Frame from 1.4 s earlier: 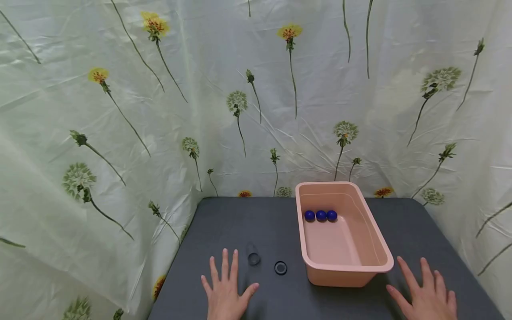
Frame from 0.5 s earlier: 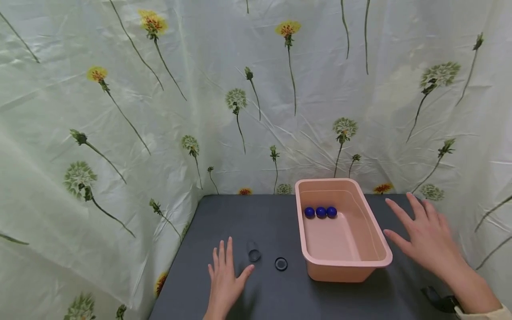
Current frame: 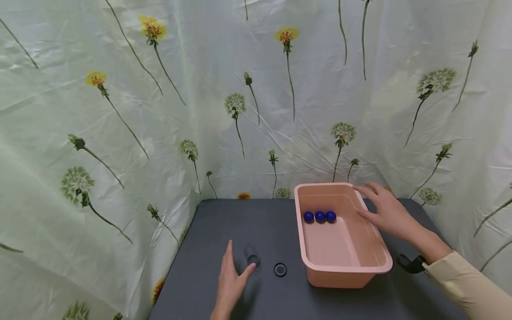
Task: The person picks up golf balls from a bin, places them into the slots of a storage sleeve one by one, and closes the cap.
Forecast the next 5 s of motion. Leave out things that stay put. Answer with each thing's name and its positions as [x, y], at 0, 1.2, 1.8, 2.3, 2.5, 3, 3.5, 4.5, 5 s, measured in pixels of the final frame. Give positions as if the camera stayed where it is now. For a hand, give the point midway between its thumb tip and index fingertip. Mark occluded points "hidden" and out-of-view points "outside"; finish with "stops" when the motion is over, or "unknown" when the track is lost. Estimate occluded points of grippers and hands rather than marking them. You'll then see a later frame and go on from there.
blue golf ball: [330, 217] [330, 217] [328, 223] [326, 226] [327, 224] [325, 221] [324, 219] [320, 220] [308, 229]
clear plastic ball sleeve: [251, 255] [252, 254] [251, 256] [250, 256] [251, 255] [251, 255] [251, 253] [257, 250] [268, 251]
left hand: [240, 253] [254, 253] [256, 255] [253, 254] [252, 252] [254, 251] [255, 248] [263, 247] [270, 250]
right hand: [353, 200] [324, 212] [328, 225] [328, 229] [329, 228] [327, 225] [322, 223] [317, 221] [305, 230]

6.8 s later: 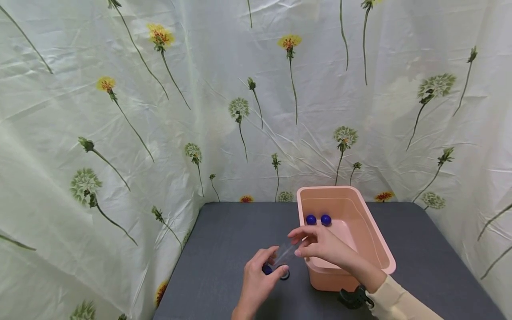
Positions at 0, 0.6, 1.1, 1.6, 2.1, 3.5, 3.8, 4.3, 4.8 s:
right hand: [291, 246] [294, 229] [297, 214] [303, 206] [311, 208] [322, 230] [323, 233] [324, 230] [320, 229]

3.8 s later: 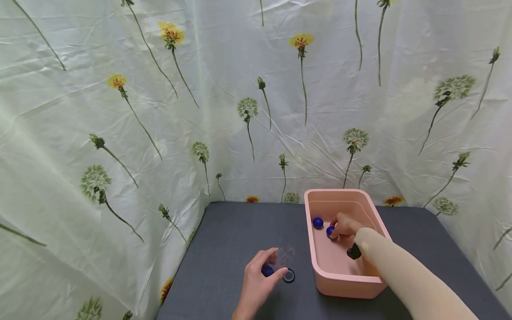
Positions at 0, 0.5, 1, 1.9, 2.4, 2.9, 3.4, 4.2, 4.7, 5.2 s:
blue golf ball: [330, 232] [331, 228] [330, 227] [325, 221] [315, 232] [304, 245] [298, 250] [279, 267] stops
right hand: [330, 236] [332, 233] [328, 232] [320, 226] [312, 235] [302, 247] [296, 252] [306, 228] [312, 209] [317, 214]

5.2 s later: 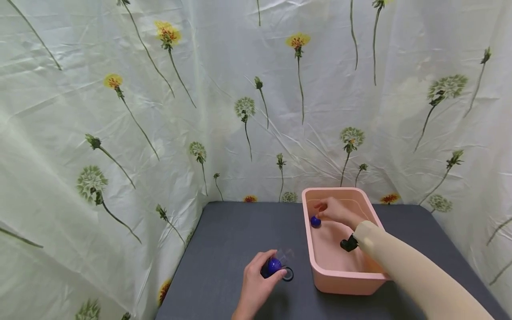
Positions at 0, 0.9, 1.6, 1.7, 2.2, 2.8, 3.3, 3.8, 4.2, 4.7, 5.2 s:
blue golf ball: [315, 221] [315, 221] [324, 233] [325, 232] [325, 226] [326, 219] [322, 221] [311, 235] [301, 245] [295, 251] [279, 258]
right hand: [314, 213] [320, 223] [323, 236] [323, 235] [322, 231] [322, 223] [318, 225] [306, 239] [297, 249] [291, 254] [288, 251]

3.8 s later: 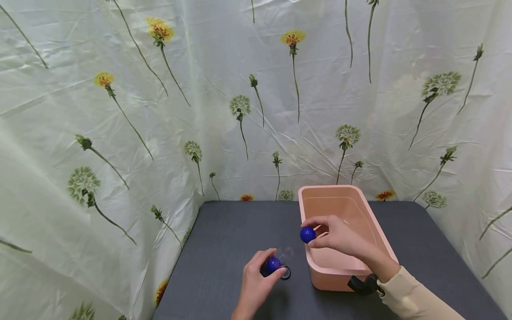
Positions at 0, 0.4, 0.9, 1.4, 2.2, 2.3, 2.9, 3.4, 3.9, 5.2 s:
blue golf ball: [266, 271] [267, 271] [267, 272] [261, 272] [234, 275] [234, 276] [236, 280] [237, 281] [238, 281] [243, 277]
blue golf ball: [274, 264] [274, 264] [273, 266] [268, 265] [240, 267] [239, 268] [240, 271] [241, 273] [243, 273] [247, 268]
blue golf ball: [307, 235] [298, 245] [292, 250] [276, 258] [247, 258] [247, 258] [247, 262] [249, 263] [250, 263] [254, 260]
clear plastic ball sleeve: [277, 261] [277, 262] [276, 263] [269, 264] [242, 265] [241, 266] [242, 269] [243, 270] [244, 270] [250, 267]
round black cap: [285, 272] [285, 272] [285, 272] [285, 272] [285, 272] [285, 272] [285, 272] [284, 273] [282, 278] [272, 265]
left hand: [279, 261] [280, 262] [280, 263] [273, 262] [245, 263] [244, 263] [245, 267] [247, 269] [248, 269] [252, 264]
right hand: [303, 238] [294, 248] [288, 253] [284, 250] [267, 264] [266, 267] [277, 270] [279, 273] [278, 282] [267, 266]

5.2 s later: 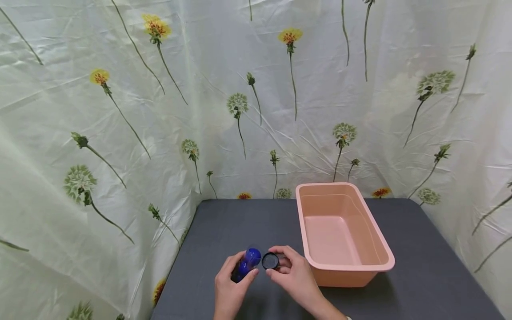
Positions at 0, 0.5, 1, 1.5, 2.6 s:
blue golf ball: [242, 274] [252, 275] [259, 277] [260, 280] [259, 267]
blue golf ball: [246, 266] [257, 269] [266, 273] [267, 276] [263, 260]
blue golf ball: [253, 257] [265, 262] [275, 268] [275, 271] [267, 256]
clear plastic ball sleeve: [248, 264] [259, 267] [268, 272] [268, 274] [264, 259]
round black cap: [270, 261] [279, 253] [286, 263] [284, 265] [271, 246]
left hand: [250, 261] [263, 267] [273, 272] [274, 275] [267, 256]
right hand: [266, 263] [272, 255] [276, 267] [276, 270] [289, 252]

